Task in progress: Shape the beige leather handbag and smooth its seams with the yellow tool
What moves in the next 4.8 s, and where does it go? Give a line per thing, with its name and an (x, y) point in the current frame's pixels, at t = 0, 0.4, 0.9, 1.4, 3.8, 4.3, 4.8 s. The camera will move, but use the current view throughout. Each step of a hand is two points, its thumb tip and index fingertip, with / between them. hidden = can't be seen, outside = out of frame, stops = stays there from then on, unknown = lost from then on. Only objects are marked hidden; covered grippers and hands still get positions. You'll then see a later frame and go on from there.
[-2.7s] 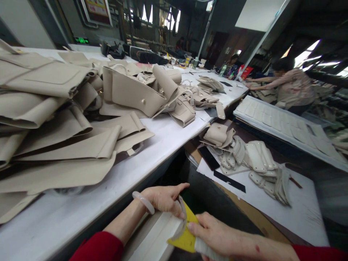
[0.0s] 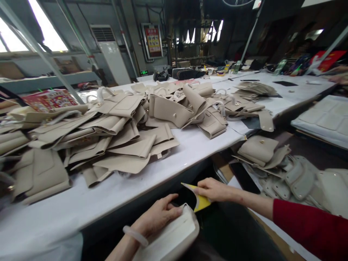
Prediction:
beige leather handbag: (171, 236) (174, 234) (174, 234) (174, 239) hidden hidden outside
yellow scraper tool: (200, 197) (195, 198) (194, 201) (197, 206) (114, 244) (111, 205) (124, 210)
left hand: (182, 209)/(180, 196) (182, 210)/(179, 188) (184, 208)/(189, 198) (185, 208)/(190, 203) unknown
right hand: (193, 193)/(201, 199) (179, 194)/(188, 192) (178, 197)/(187, 193) (180, 199)/(189, 196) outside/(106, 246) outside/(113, 242) outside/(121, 248)

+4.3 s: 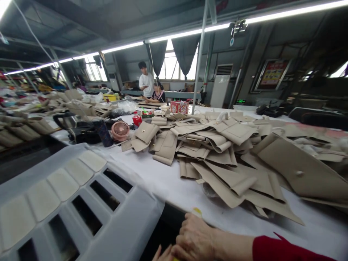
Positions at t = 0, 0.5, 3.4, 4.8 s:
yellow scraper tool: (196, 213) (208, 232) outside outside
right hand: (174, 254)/(186, 251) (180, 260)/outside outside outside

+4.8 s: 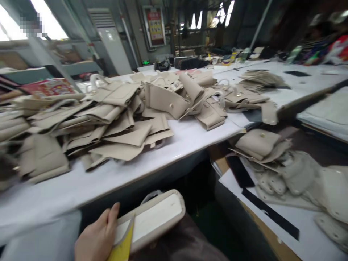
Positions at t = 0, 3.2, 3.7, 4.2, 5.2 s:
beige leather handbag: (150, 220) hidden hidden (141, 210) (137, 202)
yellow scraper tool: (123, 245) (189, 131) stops
beige studded base panel: hidden outside (184, 228) (142, 240) (142, 222)
right hand: (129, 233)/(126, 236) outside (229, 218)/(214, 214) (176, 204)/(182, 215) (171, 195)/(184, 204)

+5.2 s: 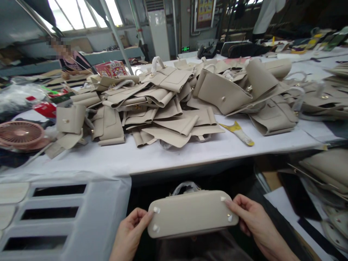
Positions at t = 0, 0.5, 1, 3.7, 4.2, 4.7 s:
beige leather handbag: (188, 193) (189, 192) (190, 189) (199, 190) (197, 192) (194, 196)
beige studded base panel: (191, 213) (189, 214) (191, 214) (209, 195) (201, 204) (191, 215)
right hand: (225, 198)/(235, 212) (227, 196)/(234, 209) (227, 198)/(235, 212) (223, 197)/(223, 196) unknown

